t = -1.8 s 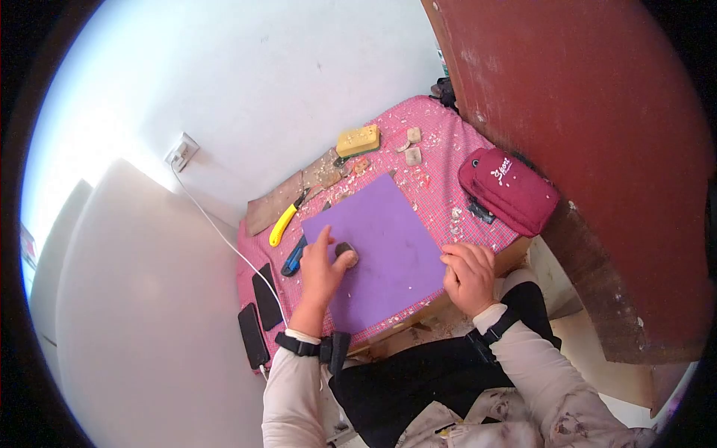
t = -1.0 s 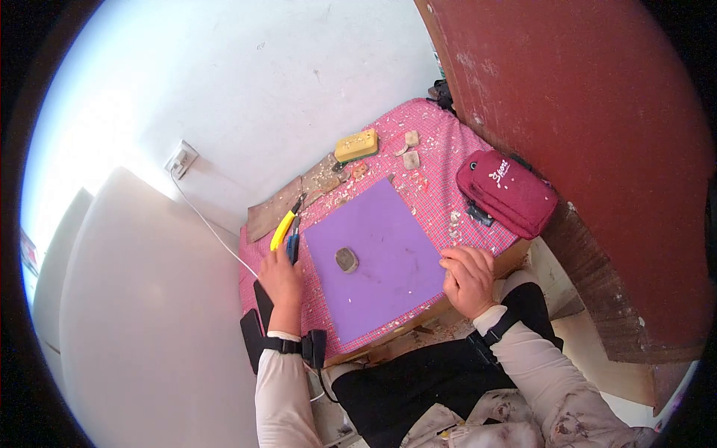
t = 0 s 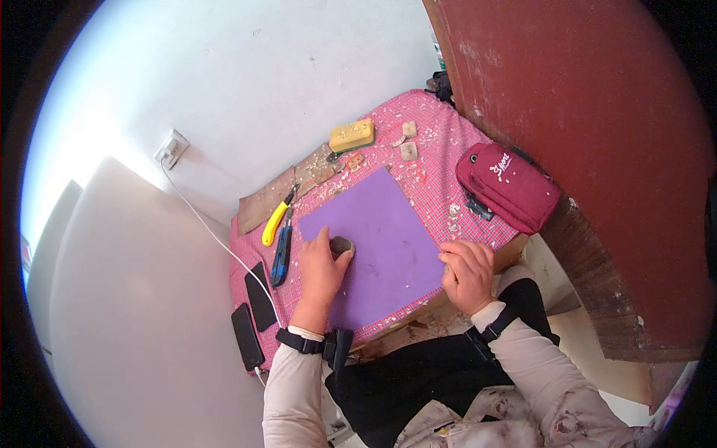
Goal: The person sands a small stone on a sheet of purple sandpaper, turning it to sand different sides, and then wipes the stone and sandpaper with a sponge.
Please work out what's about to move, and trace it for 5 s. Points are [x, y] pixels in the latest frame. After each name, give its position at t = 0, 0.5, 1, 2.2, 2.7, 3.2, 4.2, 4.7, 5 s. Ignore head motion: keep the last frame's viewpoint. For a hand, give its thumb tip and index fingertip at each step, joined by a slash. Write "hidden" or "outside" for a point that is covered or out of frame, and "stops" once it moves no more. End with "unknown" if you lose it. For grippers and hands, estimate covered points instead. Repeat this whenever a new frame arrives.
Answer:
small dark stone: [342, 248] [372, 252] [344, 250] [343, 275] [377, 290] [341, 268] [378, 276] [358, 252] [358, 251]
left hand: [354, 258]/[335, 229] [378, 262]/[360, 231] [356, 262]/[335, 235] [356, 288]/[332, 259] [376, 301]/[355, 268] [347, 276]/[322, 248] [381, 289]/[363, 254] [367, 265]/[343, 236] [370, 263]/[345, 237]

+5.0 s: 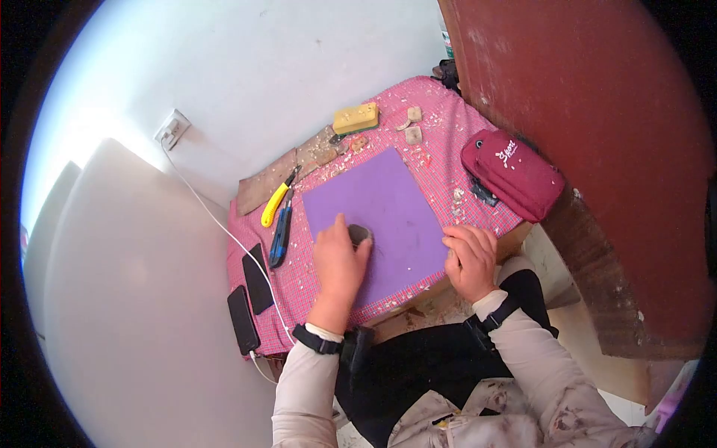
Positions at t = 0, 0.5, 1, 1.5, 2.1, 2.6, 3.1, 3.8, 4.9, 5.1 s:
small dark stone: [358, 234] [376, 243] [370, 243] [355, 236] [375, 245] [358, 239] [379, 247] [374, 240] [360, 237] [390, 252]
left hand: [371, 246]/[347, 218] [385, 256]/[363, 221] [378, 252]/[353, 220] [370, 250]/[346, 221] [381, 255]/[358, 222] [367, 247]/[343, 220] [387, 259]/[368, 224] [380, 250]/[358, 219] [372, 246]/[349, 216] [392, 258]/[373, 224]

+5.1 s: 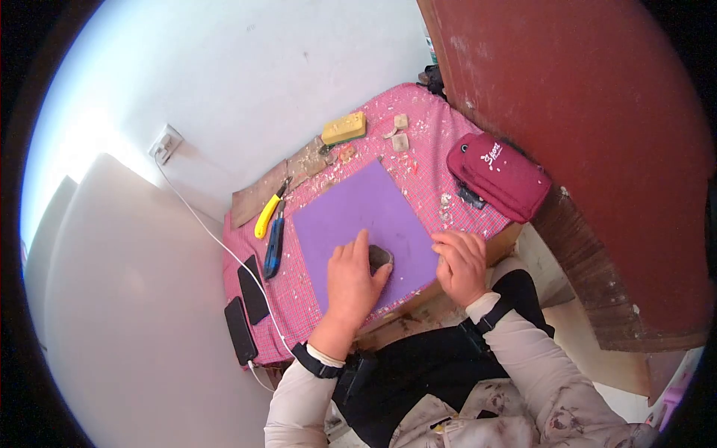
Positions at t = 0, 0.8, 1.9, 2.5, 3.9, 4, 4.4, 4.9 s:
small dark stone: [380, 259] [355, 246] [361, 255] [354, 247] [346, 243] [367, 251] [375, 255] [344, 247]
left hand: [382, 265]/[362, 232] [368, 257]/[345, 227] [360, 260]/[344, 230] [363, 257]/[351, 226] [358, 251]/[340, 222] [368, 257]/[351, 227] [379, 262]/[365, 229] [352, 251]/[332, 224]

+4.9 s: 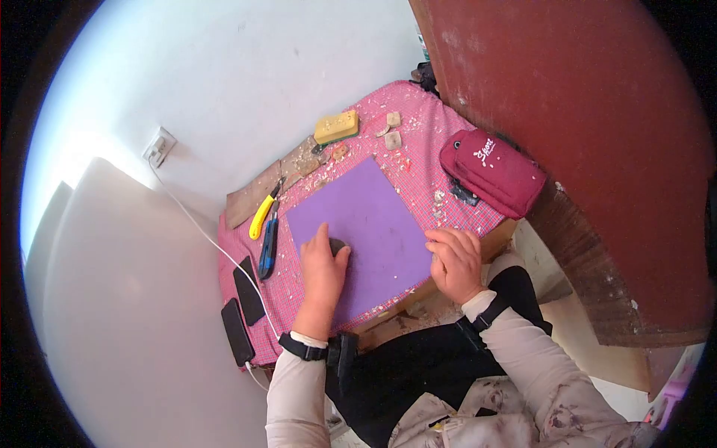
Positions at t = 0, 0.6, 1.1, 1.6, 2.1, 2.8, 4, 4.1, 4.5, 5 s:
small dark stone: [337, 246] [349, 247] [298, 246] [295, 260] [290, 259] [264, 265] [270, 264] [271, 263] [263, 265] [291, 264]
purple sandpaper sheet: [361, 236] [361, 236] [361, 236] [361, 236] [352, 240] [362, 172] [359, 49] [360, 52] [353, 206] [348, 240]
left hand: [346, 250]/[325, 224] [357, 255]/[338, 225] [288, 243]/[282, 227] [280, 261]/[276, 242] [276, 262]/[274, 245] [246, 274]/[251, 251] [252, 271]/[258, 250] [253, 271]/[258, 250] [245, 272]/[251, 252] [273, 266]/[276, 248]
right hand: [435, 255]/[431, 246] [434, 256]/[430, 248] [428, 252]/[431, 241] [414, 232]/[422, 235] [392, 227]/[399, 234] [409, 172]/[399, 171] [398, 33]/[400, 33] [408, 32]/[405, 29] [399, 184]/[388, 182] [361, 125]/[370, 110]

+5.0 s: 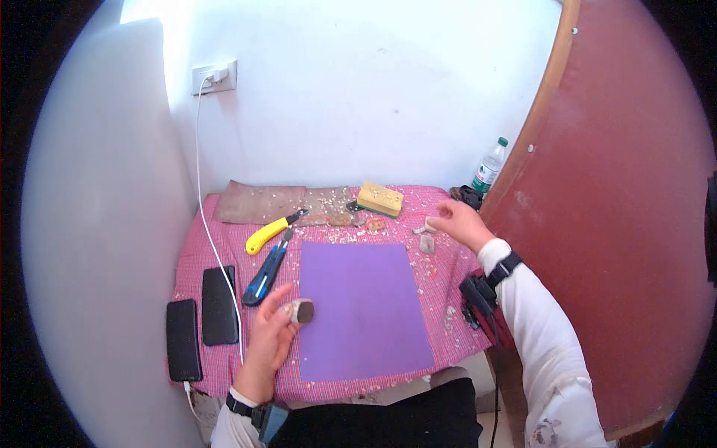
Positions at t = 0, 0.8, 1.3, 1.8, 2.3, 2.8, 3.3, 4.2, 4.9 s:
small dark stone: [303, 311] [306, 312] [314, 314] [307, 315] [314, 329] stops
purple sandpaper sheet: [362, 310] [362, 310] [362, 310] [362, 310] [362, 310] [362, 310] [349, 308] [353, 306] [347, 304]
yellow and green sponge: [380, 199] [382, 196] [372, 281] [344, 285] [346, 322] [408, 235] [382, 293] [413, 293] [398, 300]
left hand: [286, 305]/[288, 286] [293, 307]/[288, 283] [309, 318]/[293, 283] [317, 320]/[296, 286] [318, 336]/[305, 300] [318, 336]/[306, 304] [319, 339]/[309, 307] stops
right hand: [428, 223]/[435, 213] [401, 208]/[385, 177] [371, 315]/[368, 272] [335, 304]/[356, 273] [358, 350]/[350, 318] [408, 251]/[412, 230] [388, 315]/[388, 294] [415, 320]/[420, 290] [400, 329]/[400, 300]

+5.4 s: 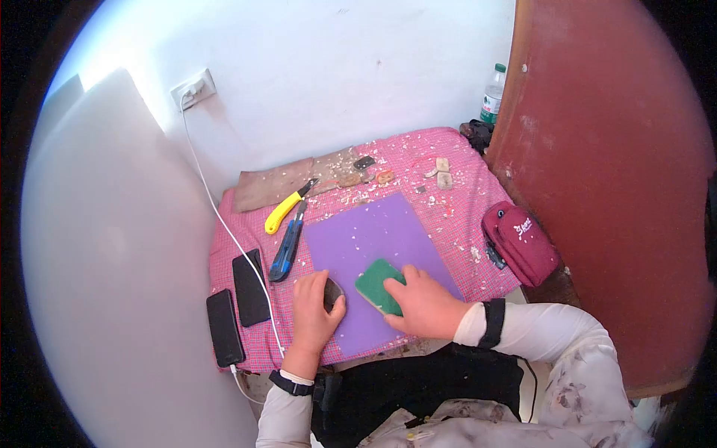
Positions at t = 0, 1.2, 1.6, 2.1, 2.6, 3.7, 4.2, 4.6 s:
small dark stone: [333, 295] [334, 294] [335, 295] [333, 321] [330, 329] [350, 328] stops
purple sandpaper sheet: [372, 255] [384, 281] [386, 282] [387, 287] [370, 257] [399, 249] [395, 275] [395, 282]
yellow and green sponge: [381, 287] [413, 193] [405, 224] [429, 218] [347, 283] [363, 278] [354, 215] [359, 249]
left hand: [338, 300]/[324, 272] [340, 301]/[329, 275] [338, 300]/[330, 275] [340, 325]/[323, 295] [338, 335]/[320, 305] [359, 333]/[342, 303] [358, 334]/[341, 309] [359, 333]/[343, 310]
right hand: [391, 316]/[393, 288] [414, 209]/[420, 197] [412, 249]/[409, 223] [428, 243]/[436, 220] [366, 302]/[351, 278] [381, 304]/[365, 272] [367, 231]/[361, 213] [379, 272]/[362, 240]

